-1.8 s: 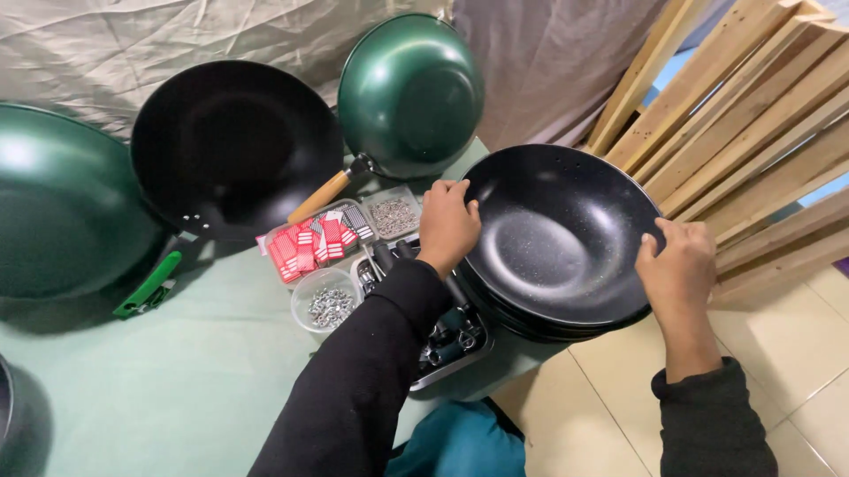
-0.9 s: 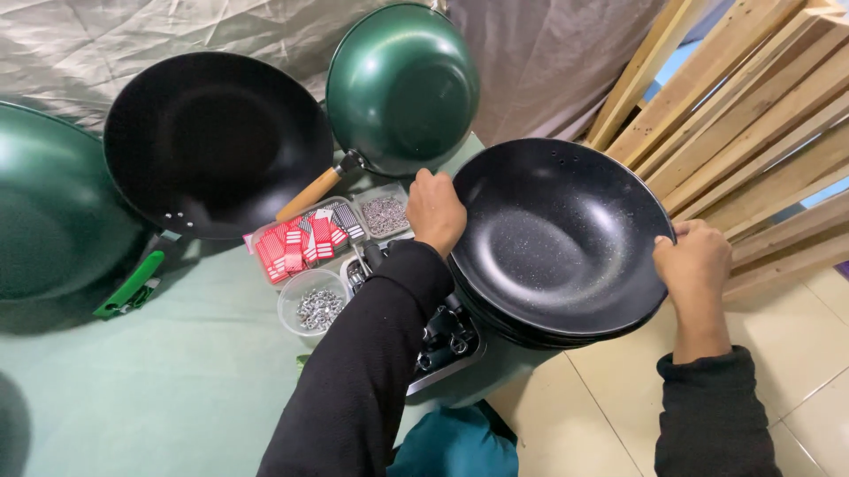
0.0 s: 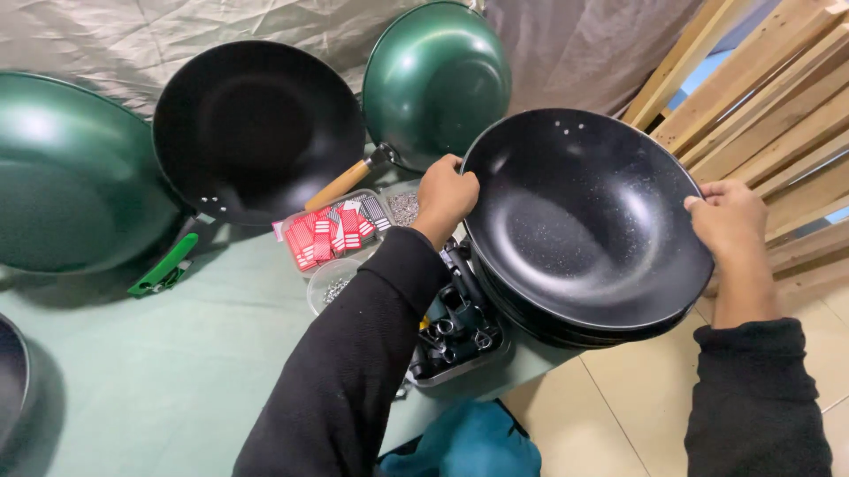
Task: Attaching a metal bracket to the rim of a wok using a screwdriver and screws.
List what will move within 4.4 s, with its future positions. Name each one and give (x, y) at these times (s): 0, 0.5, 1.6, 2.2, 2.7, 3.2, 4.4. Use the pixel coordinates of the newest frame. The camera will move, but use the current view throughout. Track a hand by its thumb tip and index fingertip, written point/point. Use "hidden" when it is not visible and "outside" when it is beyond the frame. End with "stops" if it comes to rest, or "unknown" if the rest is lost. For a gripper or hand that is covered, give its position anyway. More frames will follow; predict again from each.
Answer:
black handleless wok: (586, 220) (446, 198) (203, 392) (205, 402) (172, 413) (175, 404) (175, 404)
left hand: (464, 181)/(472, 179) (282, 191)/(297, 177) outside outside outside (326, 286)/(323, 286) (381, 278)/(372, 268)
right hand: (691, 202)/(694, 196) (564, 138)/(567, 134) (209, 275)/(201, 264) (162, 298)/(149, 293) (209, 276)/(186, 266) (381, 231)/(373, 223) (380, 283)/(379, 268)

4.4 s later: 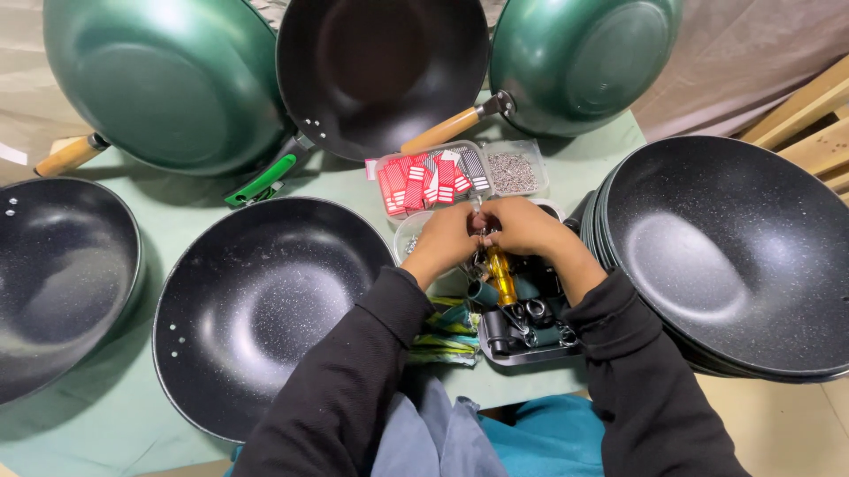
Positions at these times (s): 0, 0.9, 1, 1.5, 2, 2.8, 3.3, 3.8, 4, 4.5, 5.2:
silver metal handle bracket: (479, 220) (465, 191) (467, 191) (460, 187) (438, 208) (164, 307) (87, 394) (148, 364) (158, 354) (151, 351) (148, 350)
left hand: (484, 241)/(475, 227) (467, 198)/(465, 174) (464, 195)/(461, 171) (441, 192)/(451, 168) (422, 213)/(424, 201) (166, 322)/(157, 287) (94, 377)/(83, 379) (164, 350)/(152, 352) (172, 341)/(160, 340) (181, 343)/(165, 344) (175, 350)/(174, 351)
right hand: (481, 245)/(483, 230) (481, 195)/(478, 180) (482, 198)/(476, 186) (479, 182)/(475, 172) (438, 192)/(433, 187) (206, 291)/(207, 308) (163, 368)/(173, 375) (169, 438)/(181, 388) (174, 440)/(184, 393) (189, 439)/(196, 390) (363, 221)/(361, 218)

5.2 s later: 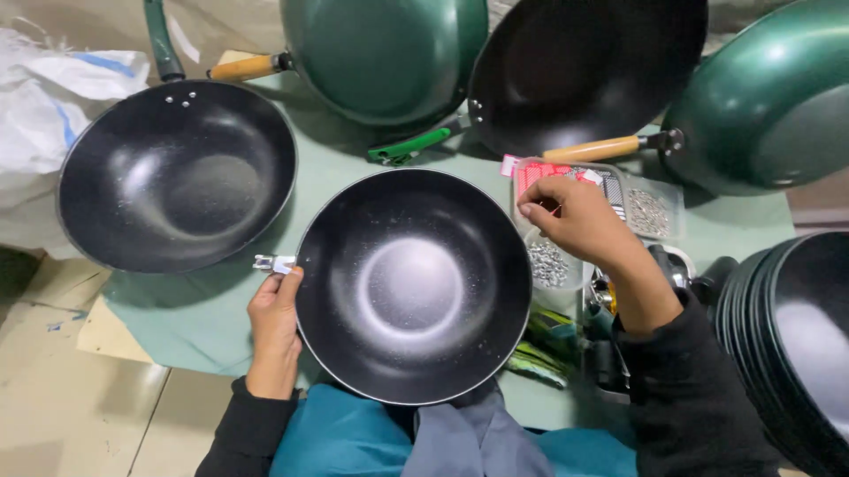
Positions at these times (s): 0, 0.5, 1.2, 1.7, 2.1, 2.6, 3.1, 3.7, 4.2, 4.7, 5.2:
right hand: (526, 209)/(522, 206) (542, 244)/(536, 241) (544, 245)/(536, 249) (543, 244)/(536, 250) (547, 246)/(538, 248) (543, 250)/(540, 243) (538, 249)/(536, 245) (529, 250)/(538, 249) (538, 248)/(542, 256) (530, 255)/(537, 256) (533, 256)/(535, 257)

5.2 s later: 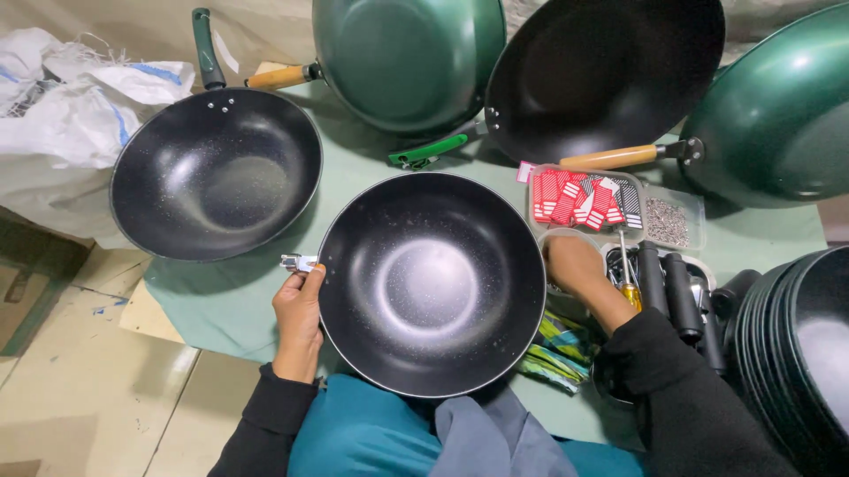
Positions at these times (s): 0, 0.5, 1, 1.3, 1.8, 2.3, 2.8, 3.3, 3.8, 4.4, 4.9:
left hand: (320, 267)/(317, 272) (322, 272)/(320, 272) (315, 261)/(313, 257) (314, 258)/(319, 257) (308, 255)/(306, 253) (309, 255)/(309, 254) (303, 253)/(303, 252) (305, 254)/(303, 252) (299, 253)/(293, 252) (243, 270)/(243, 258) (321, 269)/(321, 271)
right hand: (547, 260)/(549, 261) (592, 226)/(597, 233) (382, 250)/(383, 244) (332, 244)/(332, 239) (312, 253)/(309, 251) (312, 252)/(305, 246) (294, 280)/(312, 251) (308, 274)/(321, 260) (309, 278)/(319, 264) stops

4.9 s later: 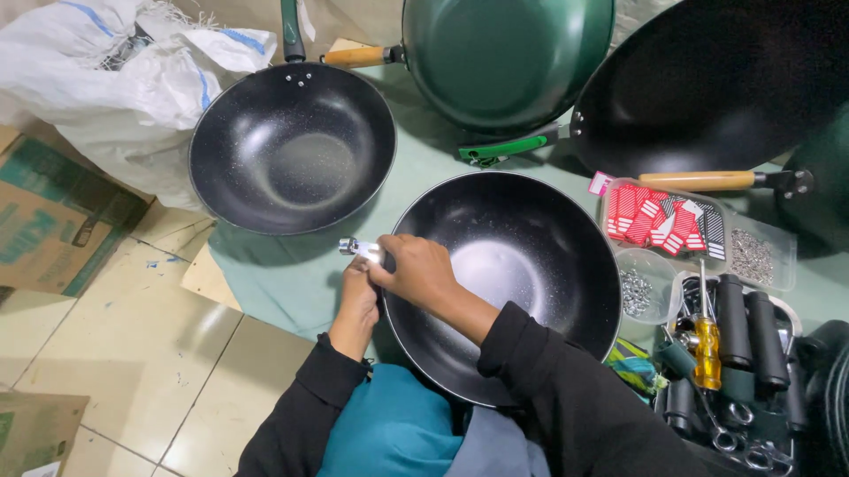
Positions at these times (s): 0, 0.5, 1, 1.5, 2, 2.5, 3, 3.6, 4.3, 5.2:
left hand: (376, 256)/(376, 257) (329, 243)/(330, 243) (342, 227)/(340, 227) (366, 271)/(367, 265) (386, 255)/(383, 249) (395, 250)/(387, 246) stops
right hand: (371, 267)/(382, 250) (372, 265)/(381, 247) (372, 265)/(378, 246) (371, 266)/(379, 247) (369, 265)/(377, 247) (432, 235)/(418, 229) (406, 248)/(407, 243) stops

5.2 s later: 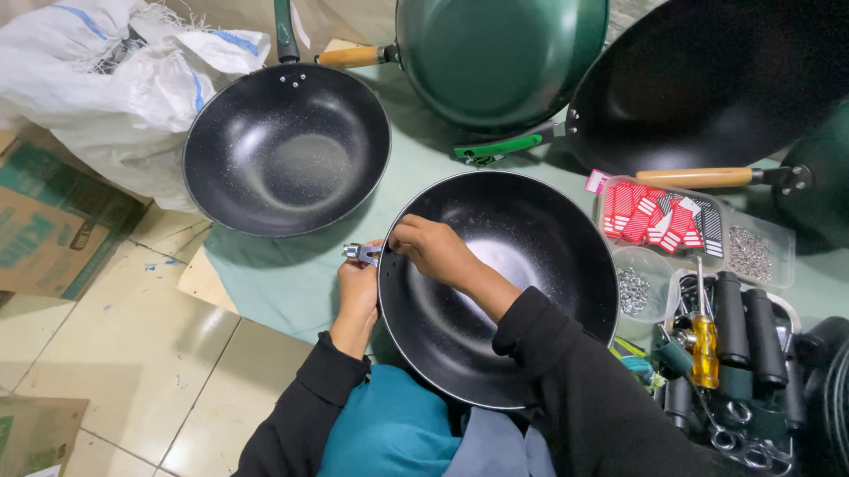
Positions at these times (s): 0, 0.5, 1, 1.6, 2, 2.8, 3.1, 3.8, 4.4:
left hand: (387, 245)/(385, 244) (387, 249)/(381, 242) (388, 254)/(381, 243) (389, 255)/(380, 244) (394, 259)/(384, 244) (392, 261)/(385, 248) (391, 264)/(385, 252) (391, 253)/(384, 244) (394, 261)/(384, 245)
right hand: (393, 249)/(397, 247) (393, 250)/(383, 237) (396, 249)/(385, 241) (394, 249)/(386, 244) (393, 250)/(385, 243) (394, 250)/(400, 246) (395, 253)/(401, 248) (392, 254)/(390, 233) (397, 253)/(381, 238)

